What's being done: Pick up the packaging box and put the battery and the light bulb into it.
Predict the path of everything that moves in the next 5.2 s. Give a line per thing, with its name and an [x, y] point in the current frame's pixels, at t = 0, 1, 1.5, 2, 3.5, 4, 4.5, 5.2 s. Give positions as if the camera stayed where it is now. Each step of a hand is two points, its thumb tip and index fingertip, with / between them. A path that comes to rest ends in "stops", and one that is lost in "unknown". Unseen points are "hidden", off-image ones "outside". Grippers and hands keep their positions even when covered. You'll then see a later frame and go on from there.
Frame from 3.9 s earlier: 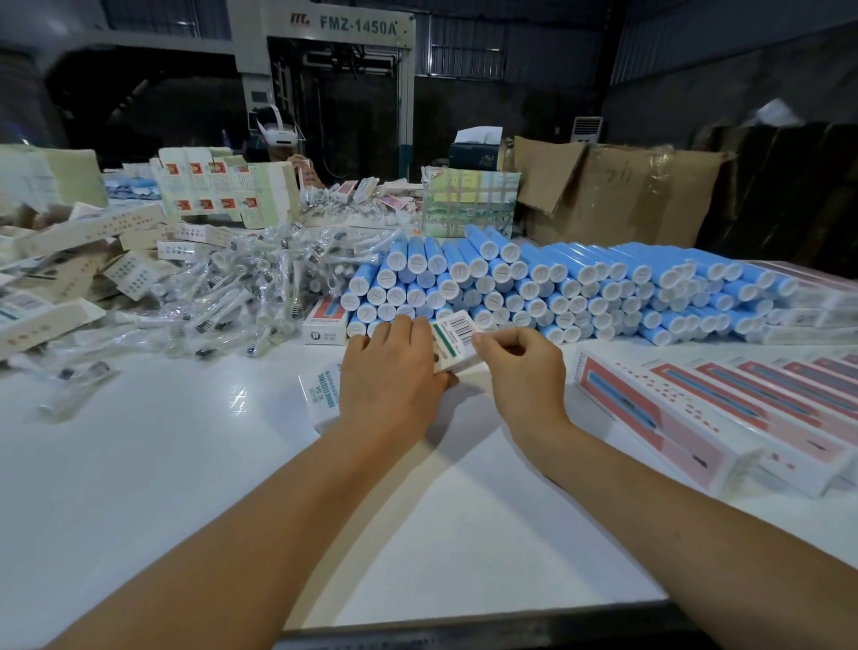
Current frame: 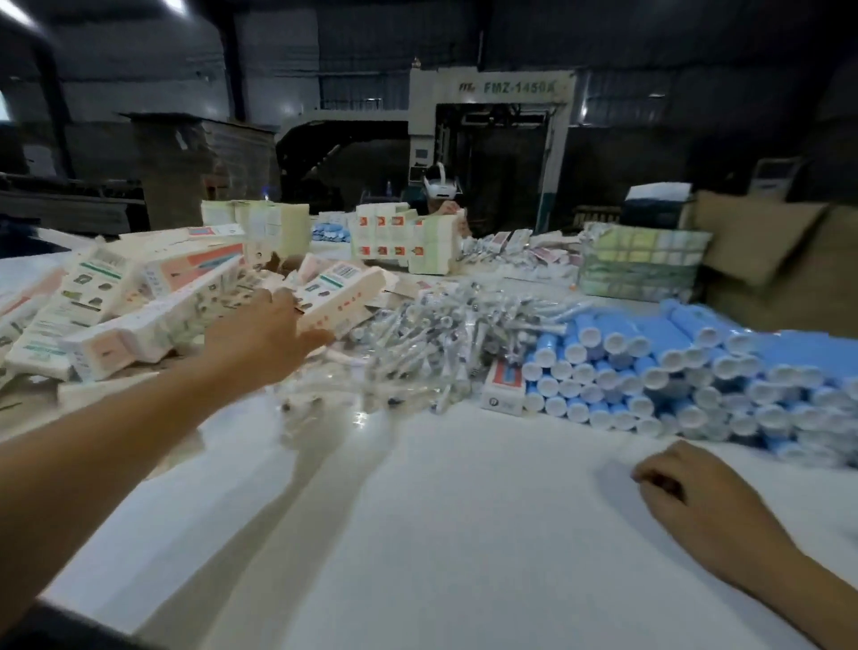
blue cylindrical battery with white cap: hidden [714, 323] [671, 332] [686, 328] hidden hidden hidden hidden

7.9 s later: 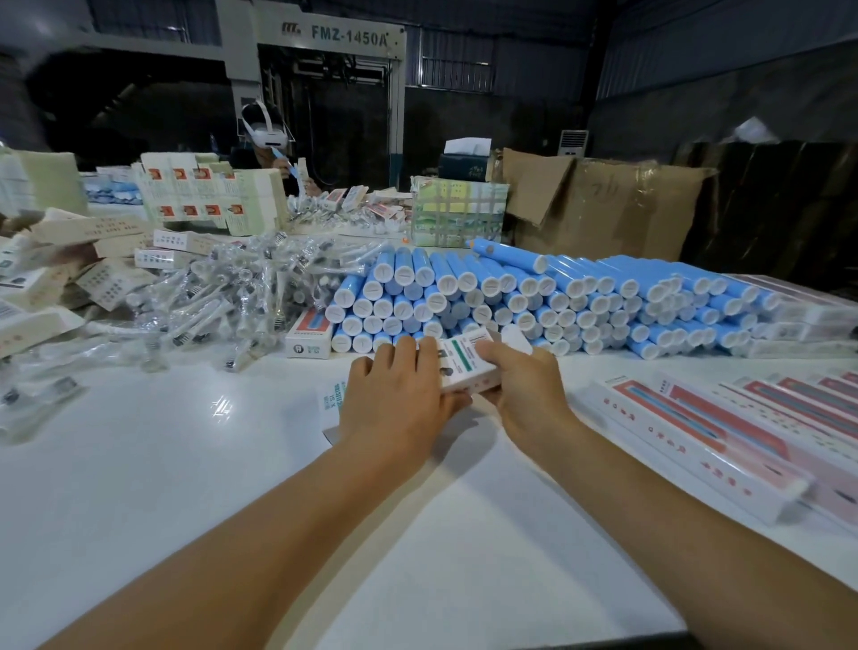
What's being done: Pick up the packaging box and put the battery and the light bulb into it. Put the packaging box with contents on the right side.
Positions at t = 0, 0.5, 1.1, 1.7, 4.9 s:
white and pink packaging box: [412, 381] [403, 381] [405, 383] [393, 382] hidden
left hand: [464, 381]/[426, 326] [454, 385]/[418, 331] [459, 391]/[421, 330] [449, 382]/[406, 330] unknown
right hand: [475, 345]/[476, 339] [490, 331]/[456, 344] [485, 356]/[472, 325] [482, 346]/[488, 369] unknown

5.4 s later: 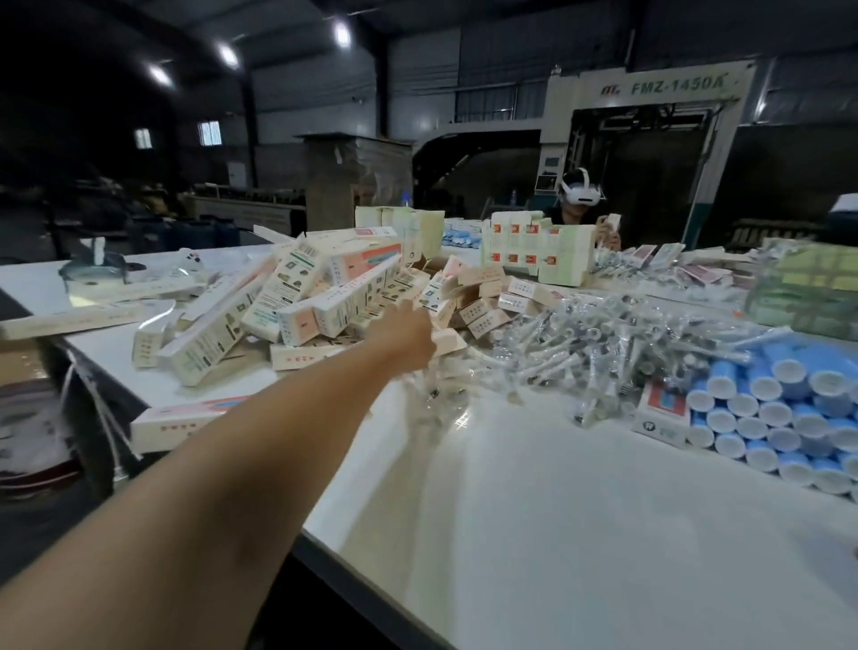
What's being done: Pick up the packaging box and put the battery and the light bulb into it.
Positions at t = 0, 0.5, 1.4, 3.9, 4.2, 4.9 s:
white and pink packaging box: hidden hidden [817, 544] hidden [827, 552] [843, 535]
white bulb in clear wrapper: hidden hidden hidden [557, 383] [778, 365] outside

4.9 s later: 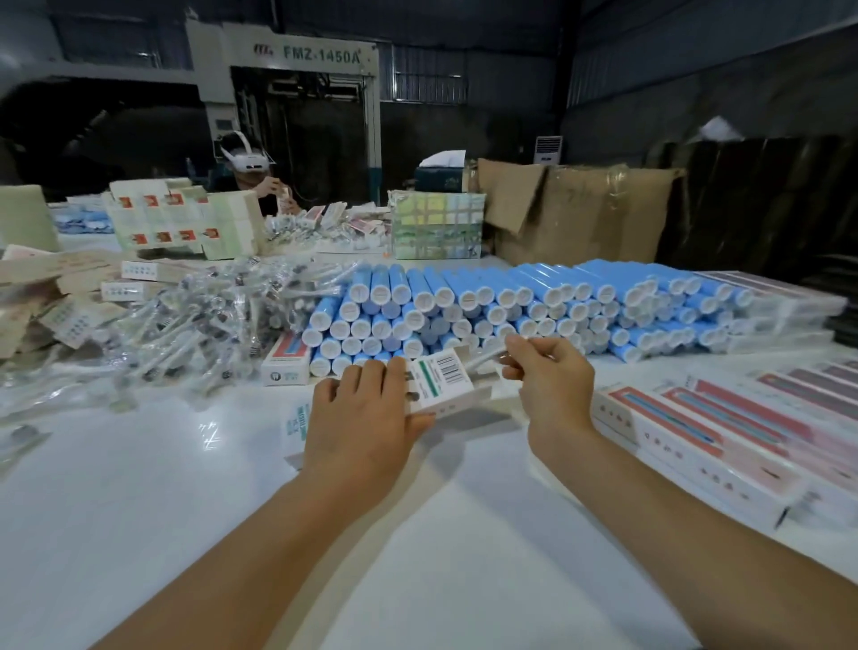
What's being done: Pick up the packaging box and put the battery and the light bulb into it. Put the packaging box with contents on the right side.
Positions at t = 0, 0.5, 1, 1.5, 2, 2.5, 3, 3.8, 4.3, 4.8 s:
white and pink packaging box: [382, 405] [381, 386] [375, 399] [379, 409] [381, 399] [394, 410] [389, 407] [380, 405] [388, 416] [350, 363]
left hand: [429, 400]/[399, 346] [420, 383]/[382, 333] [422, 389]/[386, 340] [435, 403]/[398, 345] [429, 390]/[390, 339] [446, 405]/[408, 349] [438, 406]/[401, 345] [434, 397]/[394, 345] [446, 410]/[405, 350] [323, 312]/[353, 326]
right hand: [508, 333]/[517, 347] [496, 346]/[489, 342] [458, 375]/[452, 370] [464, 376]/[456, 354] [482, 345]/[508, 327] [464, 370]/[451, 366] [471, 368]/[451, 354] [469, 364]/[476, 384] [469, 366]/[462, 356] [440, 360]/[435, 329]

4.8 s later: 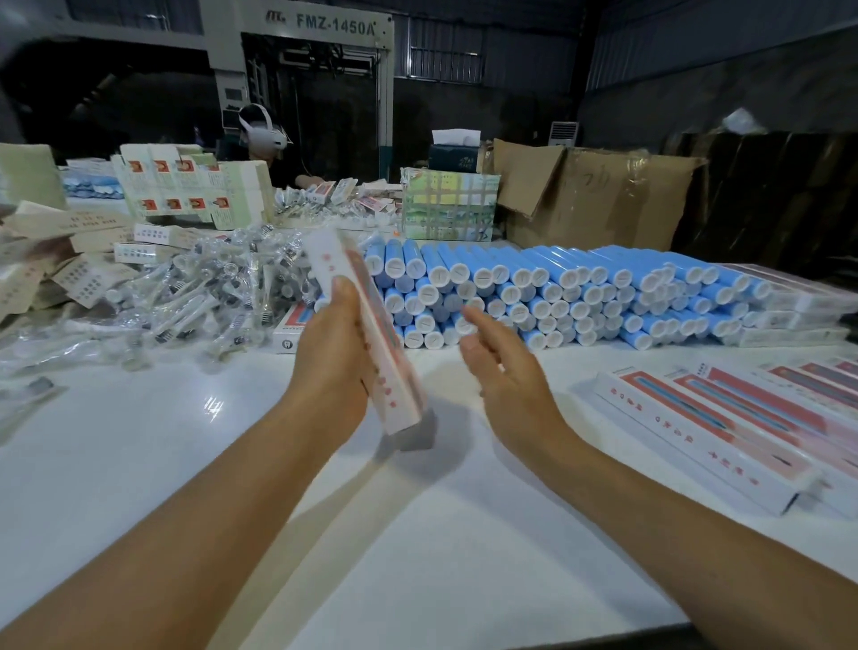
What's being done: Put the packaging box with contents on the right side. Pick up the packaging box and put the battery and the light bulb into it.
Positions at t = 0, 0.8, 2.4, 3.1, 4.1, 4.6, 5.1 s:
white and pink packaging box: [366, 331] [547, 374] hidden hidden [717, 418] hidden hidden
white and pink packaging box: hidden hidden outside hidden [390, 400] [392, 406] [394, 398]
blue cylindrical battery with white cap: hidden hidden hidden hidden [498, 273] [498, 273] [474, 254]
left hand: [341, 278]/[370, 295] [386, 324]/[412, 350] unknown
right hand: [457, 332]/[453, 301] [547, 397]/[542, 339] unknown

